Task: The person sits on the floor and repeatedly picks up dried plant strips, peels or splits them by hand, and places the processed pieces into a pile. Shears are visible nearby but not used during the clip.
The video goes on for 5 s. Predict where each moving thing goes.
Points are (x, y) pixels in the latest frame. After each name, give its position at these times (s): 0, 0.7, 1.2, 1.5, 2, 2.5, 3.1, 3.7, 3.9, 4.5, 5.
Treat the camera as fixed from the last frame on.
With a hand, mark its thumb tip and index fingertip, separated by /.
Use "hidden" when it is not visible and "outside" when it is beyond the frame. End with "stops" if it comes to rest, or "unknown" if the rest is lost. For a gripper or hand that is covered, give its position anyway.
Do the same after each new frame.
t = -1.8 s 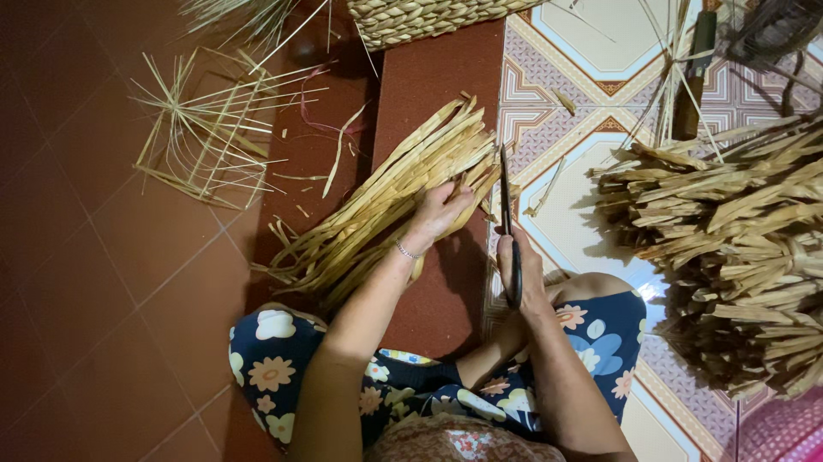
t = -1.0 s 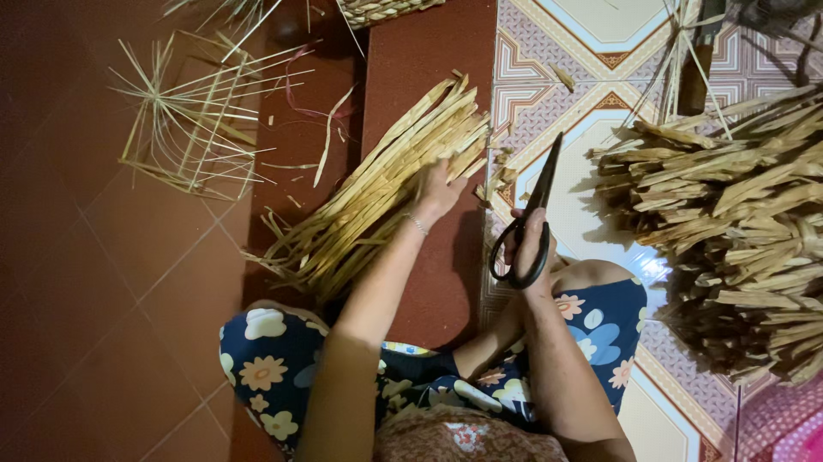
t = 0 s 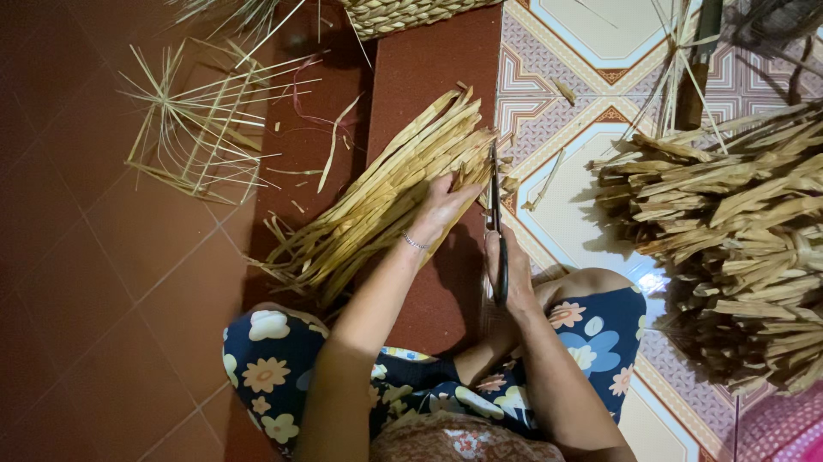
black-handled shears: (496, 228) (522, 225) (510, 226) (499, 225) (535, 218) (503, 224) (503, 229) (502, 229) (504, 227) (521, 205) (515, 215)
left hand: (479, 187)/(479, 180) (455, 174)/(449, 171) (463, 181)/(453, 172) (471, 184)/(466, 182) (480, 194)/(469, 191) (476, 185)/(464, 167) (487, 197)/(456, 177) (486, 195)/(454, 179) (485, 197)/(453, 179) (483, 189)/(453, 145) (417, 256)/(412, 254)
right hand: (491, 232)/(493, 226) (528, 218)/(504, 228) (510, 224)/(491, 236) (497, 230)/(491, 230) (544, 214)/(518, 215) (503, 228)/(497, 237) (501, 233)/(494, 231) (508, 228)/(488, 243) (508, 230)/(489, 231) (512, 219)/(529, 206) (505, 232)/(524, 224)

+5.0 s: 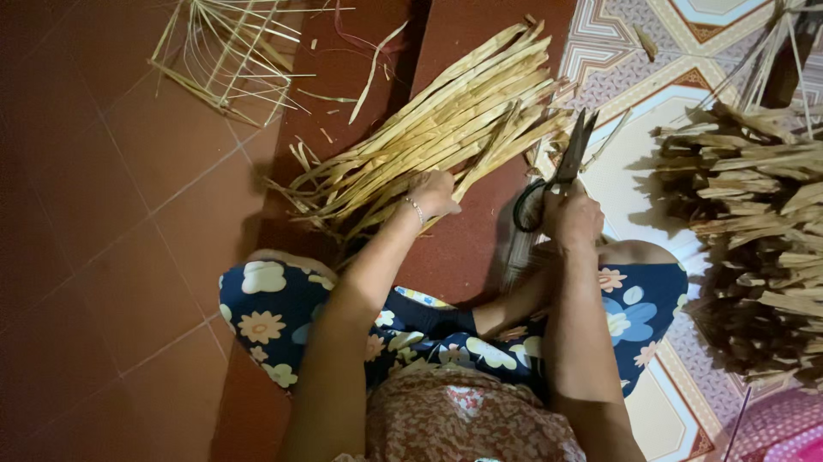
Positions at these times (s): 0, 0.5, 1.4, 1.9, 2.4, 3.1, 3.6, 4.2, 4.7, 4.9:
single dried plant strip: (469, 173) (487, 156) (465, 157) (462, 158) (462, 161) (479, 183) (482, 183) (459, 142) (457, 155) (453, 177)
left hand: (450, 207)/(444, 205) (459, 169)/(467, 162) (448, 160)/(451, 153) (426, 150)/(444, 133) (449, 163)/(450, 161) (472, 193)/(482, 171) (479, 190)/(481, 177) (394, 133)/(407, 125) (377, 140)/(380, 143) (379, 159)/(385, 158)
right hand: (547, 193)/(569, 188) (534, 183)/(542, 169) (504, 170)/(498, 145) (492, 174)/(491, 168) (481, 180)/(480, 170) (489, 175)/(485, 174) (493, 187)/(493, 174) (536, 173)/(536, 160) (555, 173)/(562, 166) (549, 186)/(553, 182)

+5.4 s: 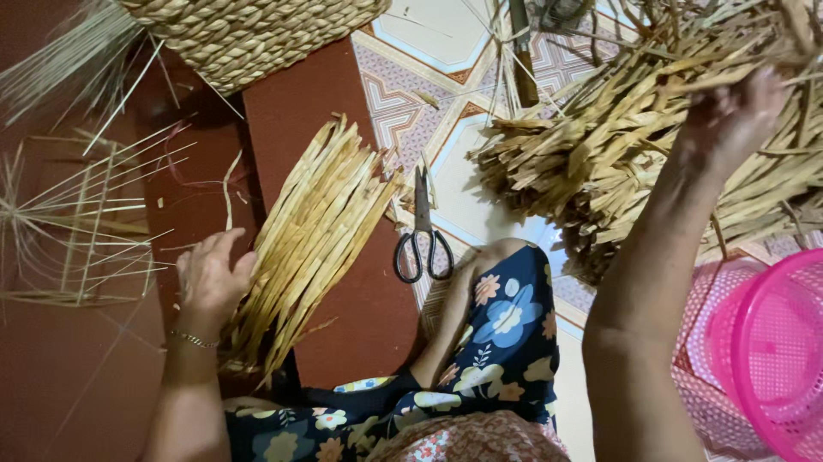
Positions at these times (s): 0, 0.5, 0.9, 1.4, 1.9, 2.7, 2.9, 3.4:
single dried plant strip: (733, 85) (675, 163) hidden hidden hidden hidden hidden hidden
single dried plant strip: hidden hidden hidden (333, 239) (311, 243) (334, 248) (323, 241) (334, 247)
left hand: (253, 256)/(238, 229) (280, 267)/(275, 250) (303, 276)/(310, 275) (305, 277)/(308, 266) (277, 247)/(278, 240) (316, 261)/(319, 273) (309, 250)/(307, 254) (317, 254)/(319, 255)
right hand: (769, 71)/(757, 74) (596, 146)/(613, 161) (433, 163)/(445, 169) (401, 190)/(407, 183) (355, 241)/(340, 225) (353, 230)/(351, 233) (349, 242)/(344, 235) (348, 241)/(346, 239)

